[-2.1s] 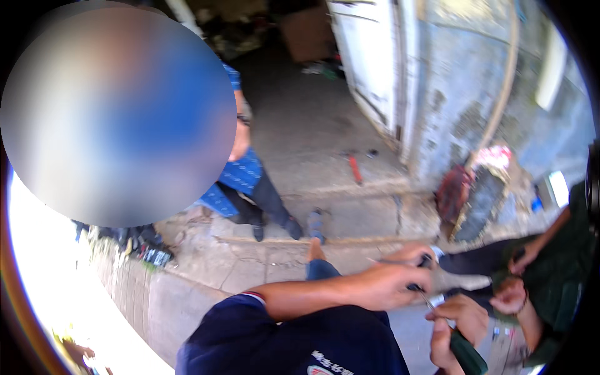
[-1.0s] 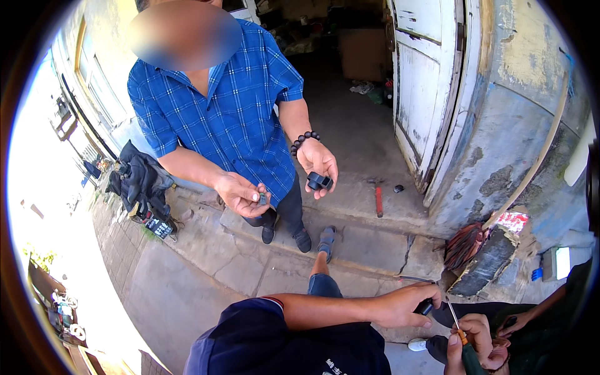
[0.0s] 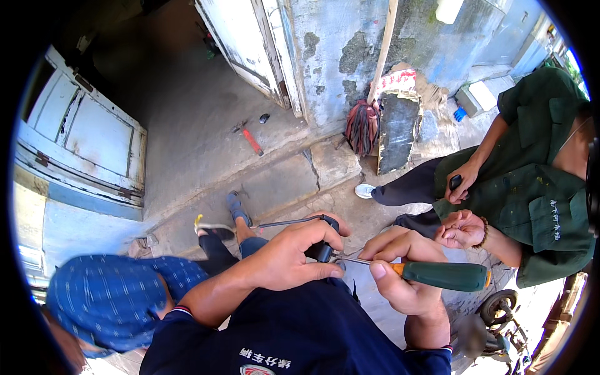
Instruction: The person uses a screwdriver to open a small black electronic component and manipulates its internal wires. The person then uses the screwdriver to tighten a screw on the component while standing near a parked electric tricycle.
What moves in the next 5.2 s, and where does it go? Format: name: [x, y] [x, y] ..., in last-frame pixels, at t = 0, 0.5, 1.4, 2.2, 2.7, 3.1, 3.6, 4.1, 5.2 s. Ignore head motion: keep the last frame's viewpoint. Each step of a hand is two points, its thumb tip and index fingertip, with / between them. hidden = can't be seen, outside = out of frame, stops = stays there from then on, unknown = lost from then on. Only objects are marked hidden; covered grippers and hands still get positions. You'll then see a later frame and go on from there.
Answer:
green and orange screwdriver: [409, 271] [365, 264] [364, 304] [371, 259] [374, 248] [419, 288] [409, 270] [408, 281] [357, 263]
small black electronic component with wire: [321, 249] [323, 281] [325, 302] [328, 317] [330, 313] [327, 298] [333, 298] [332, 293] [330, 275]
left hand: [339, 275]/[336, 249] [338, 306]/[337, 278] [340, 325]/[352, 301] [330, 282]/[341, 310] [337, 279]/[340, 306] [333, 263]/[339, 287] [344, 268]/[346, 290] [340, 262]/[345, 284] [337, 240]/[346, 243]
right hand: [370, 266]/[380, 262] [342, 274]/[353, 275] [345, 311]/[357, 307] [351, 265]/[352, 279] [358, 249]/[355, 264] [396, 287]/[396, 289] [382, 278]/[386, 279] [387, 271]/[382, 276] [337, 274]/[350, 248]

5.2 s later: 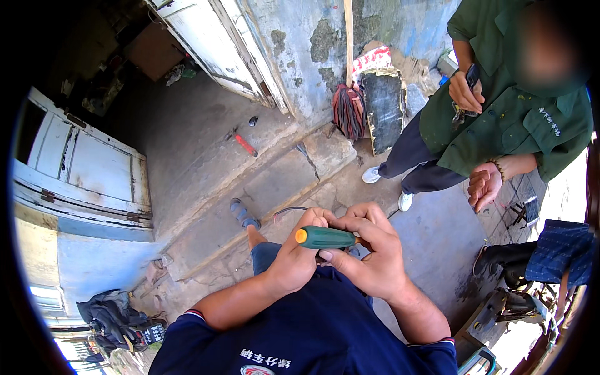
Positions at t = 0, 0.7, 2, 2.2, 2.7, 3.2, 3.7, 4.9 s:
green and orange screwdriver: [345, 240] [340, 251] [364, 305] [374, 299] [358, 303] [387, 270] [385, 250] [380, 230]
small black electronic component with wire: [321, 257] [338, 264] [324, 232] [328, 237] [328, 235] [326, 223] [336, 224] [337, 267]
left hand: [322, 221]/[334, 222] [328, 238]/[334, 233] [309, 222]/[319, 220] [318, 236]/[322, 230] [320, 231]/[325, 225] [320, 205]/[328, 206] [333, 199]/[340, 205] [355, 234]/[363, 258]
right hand: [327, 255]/[335, 226] [333, 266]/[339, 251] [345, 280]/[345, 277] [342, 282]/[345, 277] [342, 277]/[342, 275] [357, 257]/[358, 255] [355, 245]/[359, 244] [350, 251]/[355, 259]

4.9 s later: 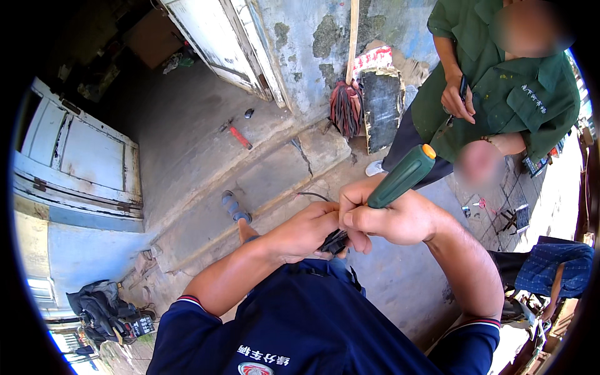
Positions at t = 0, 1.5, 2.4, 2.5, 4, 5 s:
green and orange screwdriver: [380, 198] [330, 153] [361, 251] [362, 254] [319, 263] [358, 235]
small black electronic component with wire: [334, 243] [301, 210] [315, 167] [317, 166] [313, 162] [317, 203]
left hand: [353, 207]/[360, 235] [317, 170]/[325, 211] [297, 147]/[309, 150] [299, 149]/[310, 150] [306, 166]/[292, 152] [289, 207]/[320, 175]
right hand: [349, 219]/[355, 229] [306, 172]/[304, 186] [332, 241]/[334, 209] [333, 241]/[336, 209] [314, 231]/[320, 209] [314, 233]/[347, 193]

